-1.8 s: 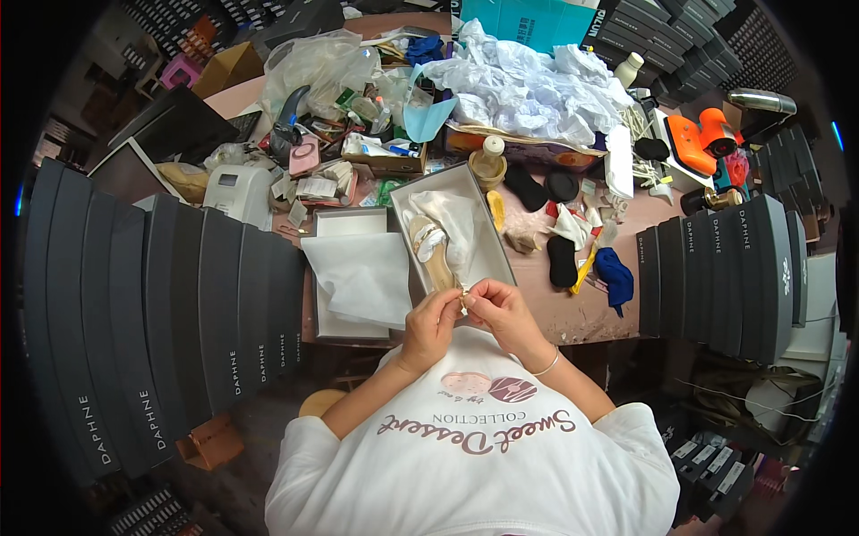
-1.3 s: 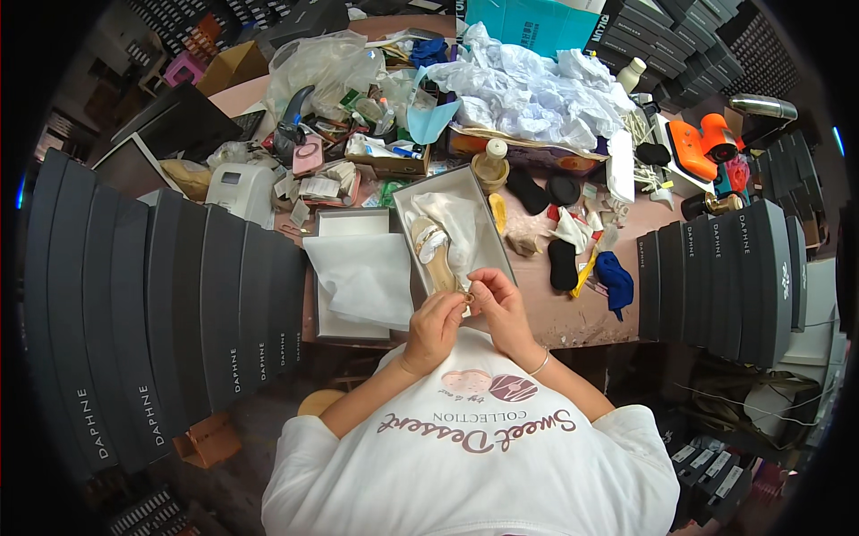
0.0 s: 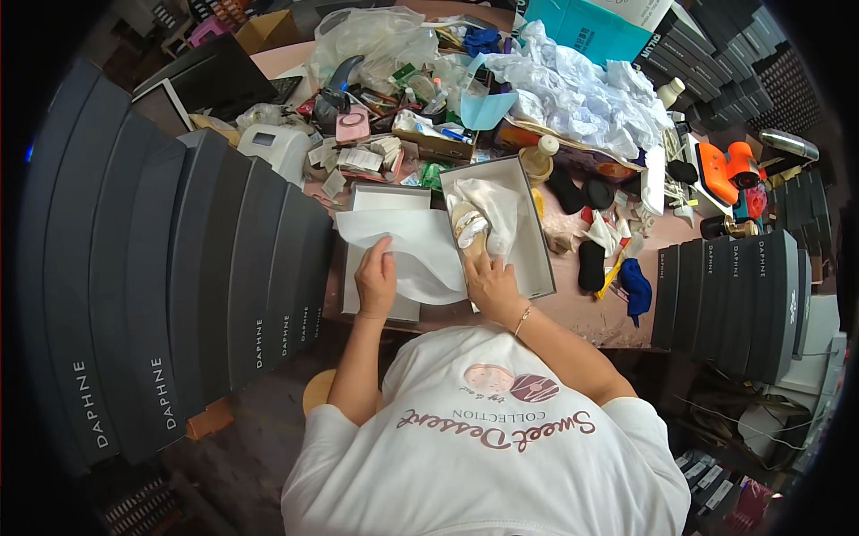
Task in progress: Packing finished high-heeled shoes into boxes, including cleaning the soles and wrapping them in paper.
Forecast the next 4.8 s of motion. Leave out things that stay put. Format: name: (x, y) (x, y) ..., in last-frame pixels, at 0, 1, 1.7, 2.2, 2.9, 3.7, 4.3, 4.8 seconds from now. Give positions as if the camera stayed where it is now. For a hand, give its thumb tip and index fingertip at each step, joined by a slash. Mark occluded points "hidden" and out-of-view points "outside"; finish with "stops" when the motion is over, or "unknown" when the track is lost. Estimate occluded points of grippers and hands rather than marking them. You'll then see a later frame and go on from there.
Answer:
beige high-heeled sandal: (472, 239) (477, 281) (519, 271) (473, 277) hidden hidden hidden hidden
white wrapping paper: (409, 252) (424, 239) (471, 264) (446, 226) (401, 271) (404, 253) stops
white wrapping paper: (494, 210) (494, 210) (494, 210) (494, 210) (494, 210) (478, 220) (493, 221) (480, 227)
left hand: (384, 253)/(385, 238) (440, 256)/(441, 241) (487, 242)/(482, 232) (448, 276)/(455, 258) (439, 322)/(443, 313) (478, 282)/(477, 274) (488, 278)/(481, 261) (471, 258)/(490, 263)
right hand: (475, 285)/(473, 262) (486, 280)/(465, 269) (532, 251)/(499, 242) (484, 261)/(475, 261) (426, 256)/(406, 257) (502, 229)/(505, 209) (502, 250)/(508, 229) (529, 267)/(538, 256)

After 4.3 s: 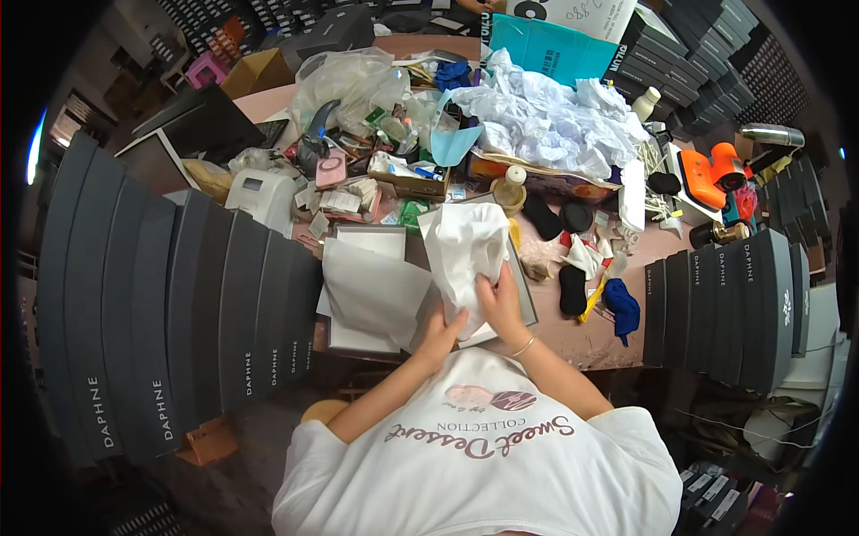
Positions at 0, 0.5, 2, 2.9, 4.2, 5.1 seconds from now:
white wrapping paper: (466, 255) (451, 272) (498, 304) (488, 310) (501, 307) (563, 253)
left hand: (463, 310)/(458, 294) (444, 293)/(466, 296) (454, 305)/(452, 285) (467, 326)/(471, 307) (488, 241)/(495, 229) (402, 326)/(413, 309)
right hand: (477, 282)/(483, 261) (497, 299)/(507, 288) (467, 375)/(460, 363) (426, 369)/(412, 353) (511, 223)/(516, 226) (545, 301)/(555, 266)

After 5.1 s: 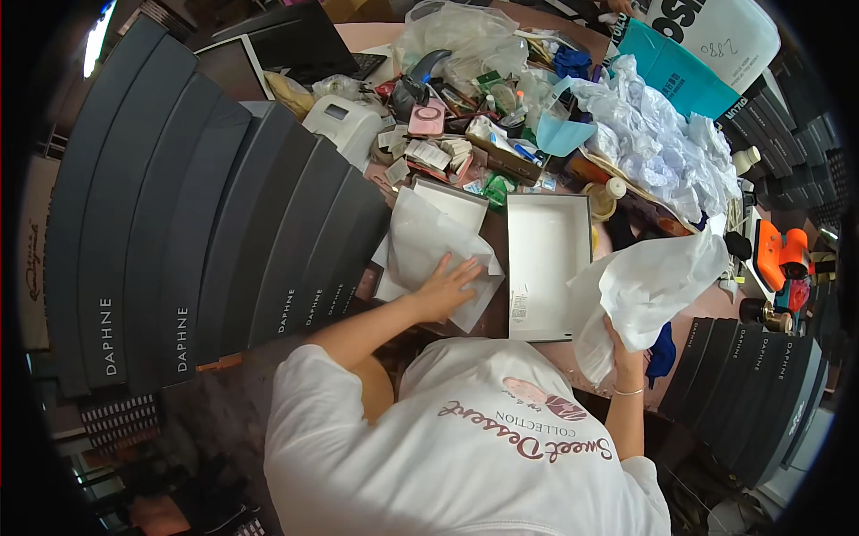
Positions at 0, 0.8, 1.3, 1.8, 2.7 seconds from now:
white wrapping paper: (434, 251) (429, 240) (516, 249) (516, 288) hidden
white wrapping paper: (644, 288) (671, 320) (597, 228) (500, 242) (522, 282)
open gray shoebox with white interior: (549, 267) (549, 267) (549, 267) (549, 267) (526, 280)
left hand: (456, 298)/(472, 286) (403, 269)/(418, 262) (542, 294)/(547, 286) (549, 308)/(555, 294) (519, 284)/(519, 269)
right hand: (602, 321)/(621, 291) (625, 335)/(640, 319) (587, 285)/(593, 261) (544, 256)/(537, 223) (555, 334)/(563, 312)

